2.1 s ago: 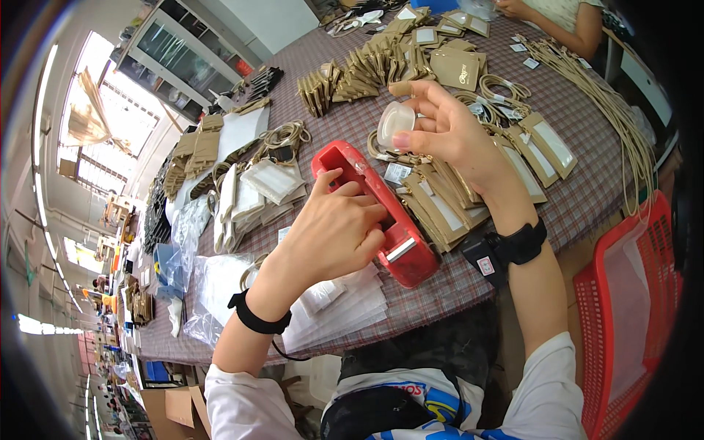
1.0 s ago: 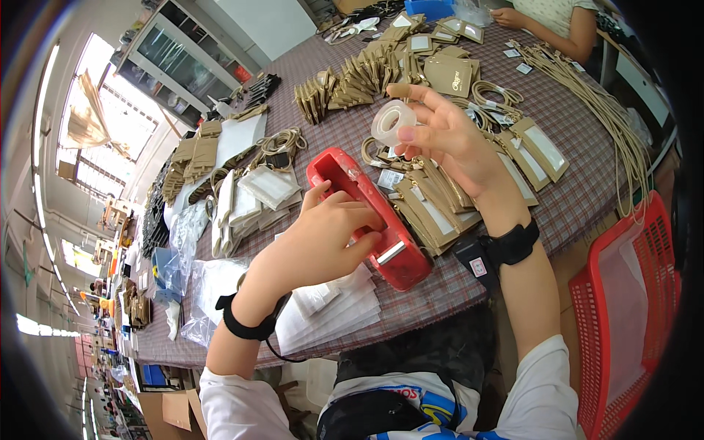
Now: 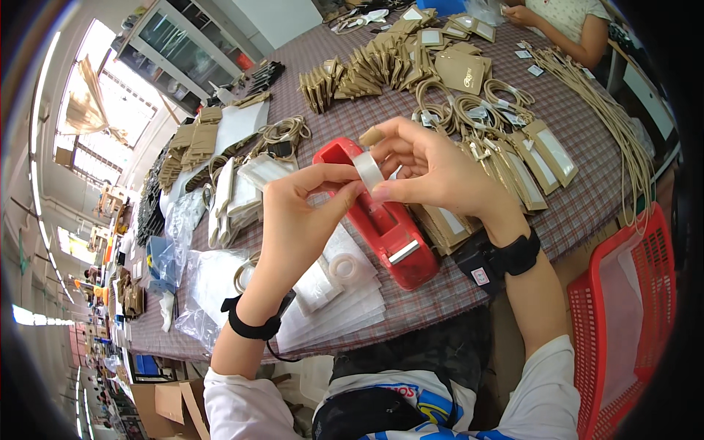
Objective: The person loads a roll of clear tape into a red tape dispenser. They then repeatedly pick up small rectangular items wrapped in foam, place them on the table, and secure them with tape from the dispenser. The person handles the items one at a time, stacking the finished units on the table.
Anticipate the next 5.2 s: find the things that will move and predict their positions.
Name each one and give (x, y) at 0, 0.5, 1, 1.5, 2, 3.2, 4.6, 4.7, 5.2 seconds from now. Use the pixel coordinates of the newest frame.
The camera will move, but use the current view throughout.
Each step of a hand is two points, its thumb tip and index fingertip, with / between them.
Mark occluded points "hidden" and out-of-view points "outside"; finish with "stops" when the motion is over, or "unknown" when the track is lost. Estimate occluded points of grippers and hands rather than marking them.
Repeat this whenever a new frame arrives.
clear tape roll: (368, 173) (356, 176) (353, 179) (360, 187) (364, 188) (369, 194) (361, 199) stops
left hand: (354, 186)/(353, 181) (342, 182)/(315, 161) (337, 188)/(332, 181) (344, 192)/(340, 184) (349, 191)/(346, 192) (361, 215)/(352, 182) (355, 277)/(349, 224) (355, 284)/(349, 232) (356, 352)/(355, 324)
right hand: (372, 198)/(362, 143) (362, 172)/(359, 168) (363, 170)/(362, 164) (391, 163)/(388, 143) (379, 165)/(375, 146) (481, 227)/(465, 195) (413, 231)/(415, 221) (416, 234)/(418, 224) (443, 265)/(443, 264)

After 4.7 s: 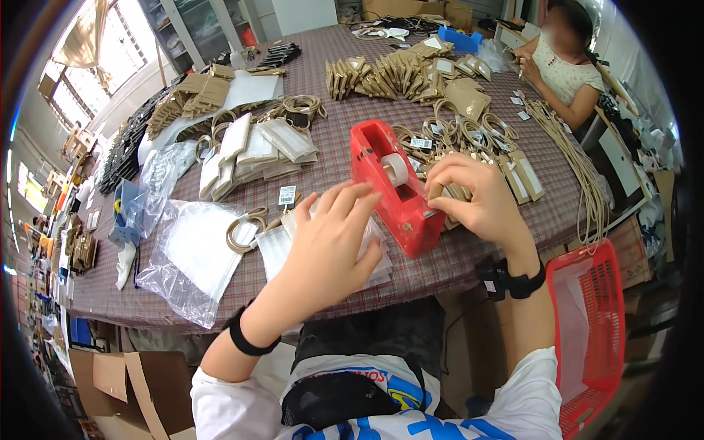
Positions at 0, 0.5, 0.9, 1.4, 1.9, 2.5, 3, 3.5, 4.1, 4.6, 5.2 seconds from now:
small clear tape roll: (358, 230) (358, 230) (358, 230) (385, 181) (413, 131) hidden hidden hidden hidden hidden hidden
left hand: (370, 244)/(377, 194) (366, 309)/(374, 277) (348, 315)/(354, 292) (353, 309)/(356, 295) (357, 311)/(360, 296) (358, 316)/(361, 301) (307, 355)/(311, 349) (291, 366)/(296, 362) (320, 345)/(328, 339) (314, 342)/(322, 333) (314, 343)/(323, 334)
right hand: (433, 206)/(437, 197) (448, 235)/(453, 231) (475, 253)/(478, 245) (365, 241)/(353, 212) (422, 150)/(398, 120) (462, 131)/(439, 97) (433, 214)/(419, 172) (436, 161)/(421, 146) (432, 185)/(426, 200) (446, 221)/(449, 205) (447, 220)/(451, 218)

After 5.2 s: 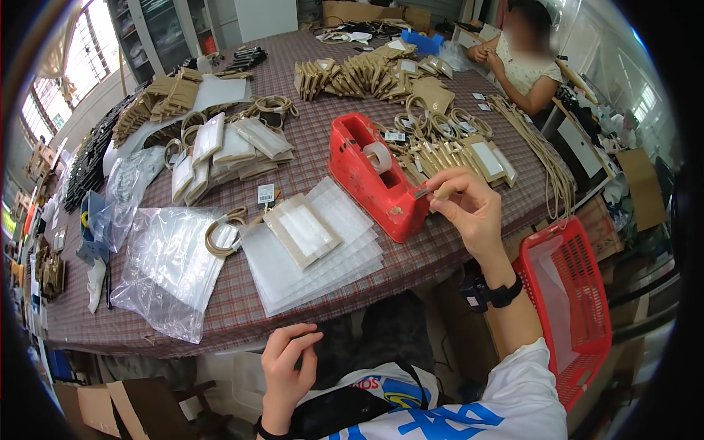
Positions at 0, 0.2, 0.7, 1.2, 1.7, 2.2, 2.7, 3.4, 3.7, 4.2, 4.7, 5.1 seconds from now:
foam-wrapped tan card holder with lanyard: (303, 230) (303, 230) (303, 230) (303, 230) (303, 230) (303, 230) (303, 230) (309, 233) (284, 253) (170, 156) (184, 174) (184, 174)
left hand: (309, 345)/(318, 334) (311, 342)/(321, 333) (320, 341)/(329, 331) (324, 343)/(336, 334) (329, 344)/(339, 334) (324, 341)/(334, 332) (247, 288)/(248, 272) (324, 266)/(273, 205) (304, 294)/(250, 222) (173, 183)/(155, 139) (293, 288)/(292, 265) (301, 299)/(299, 288)
right hand: (431, 203)/(436, 200) (433, 216)/(437, 211) (443, 220)/(449, 216) (451, 219)/(447, 208) (436, 199)/(440, 189) (432, 208)/(446, 194) (458, 247)/(474, 220) (355, 274)/(366, 216) (345, 279)/(360, 222) (334, 279)/(342, 233) (380, 278)/(381, 232) (494, 177)/(494, 135)

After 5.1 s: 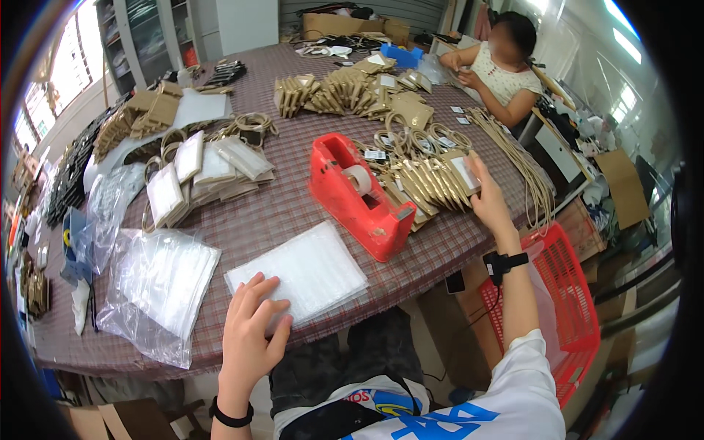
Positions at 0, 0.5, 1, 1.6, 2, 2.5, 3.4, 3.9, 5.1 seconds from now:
tan card holder with lanyard and dark tag: (463, 173) (488, 105) (264, 115) (293, 288) stops
left hand: (287, 319)/(284, 308) (291, 320)/(286, 310) (292, 319)/(288, 311) (271, 300)/(256, 272) (280, 302)/(260, 275) (336, 317)/(328, 301) (399, 235)/(395, 228) (386, 198)/(376, 193) (345, 246)/(320, 186)
right hand: (475, 190)/(474, 149) (513, 112)/(566, 68) (294, 128)/(279, 28) (318, 325)/(292, 298) (323, 315)/(338, 239) (348, 321)/(360, 261) (412, 243)/(405, 234) (397, 218)/(407, 207) (382, 253)/(400, 227)

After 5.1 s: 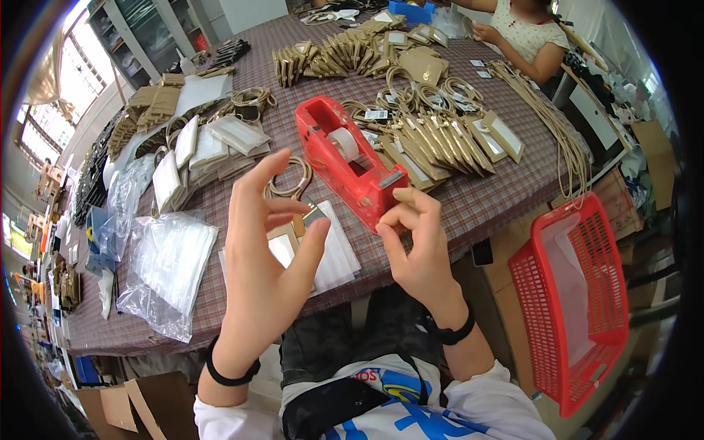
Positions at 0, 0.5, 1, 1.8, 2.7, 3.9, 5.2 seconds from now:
tan card holder with lanyard and dark tag: (284, 249) (284, 249) (284, 249) (291, 258) (288, 262) (286, 265) (279, 262)
white foam sheet: (324, 251) (324, 251) (324, 251) (324, 251) (329, 231) (315, 257) (299, 258)
left hand: (319, 222)/(283, 158) (268, 266)/(229, 215) (276, 299)/(278, 282) (312, 296)/(263, 227) (311, 299)/(260, 228) (309, 300)/(261, 231) (292, 288)/(291, 272)
right hand: (377, 226)/(395, 197) (374, 211)/(425, 175) (319, 312)/(347, 245) (298, 215)/(310, 143) (333, 242)/(319, 177) (318, 272)/(289, 223) (310, 274)/(306, 202)

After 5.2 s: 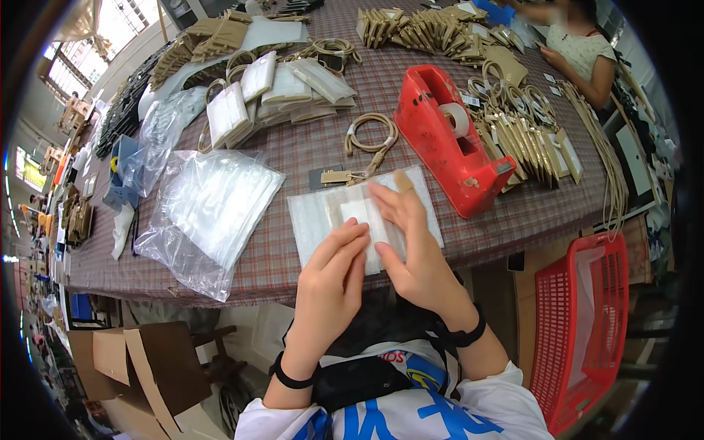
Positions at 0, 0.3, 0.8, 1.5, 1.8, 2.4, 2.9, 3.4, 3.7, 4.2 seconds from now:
tan card holder with lanyard and dark tag: (360, 225) (361, 222) (362, 218) (367, 221) (364, 224) (368, 228) (370, 229) (365, 228) (369, 225) (343, 204)
white foam sheet: (362, 225) (362, 222) (363, 218) (368, 221) (364, 224) (369, 227) (371, 229) (366, 228) (370, 225) (340, 204)
left hand: (362, 256)/(366, 239) (369, 262)/(372, 226) (383, 263)/(387, 221) (387, 259)/(387, 236) (367, 254)/(355, 232) (358, 252)/(349, 226) (361, 253)/(349, 228) (373, 261)/(343, 211) (371, 266)/(339, 210) (335, 239)/(324, 209)
right hand: (385, 244)/(403, 169) (376, 242)/(406, 174) (373, 189)/(375, 152) (392, 210)/(394, 158) (380, 239)/(376, 199) (492, 158)/(484, 161) (515, 198)/(520, 200) (395, 250)/(371, 181) (393, 238)/(392, 174) (386, 228)/(406, 177)

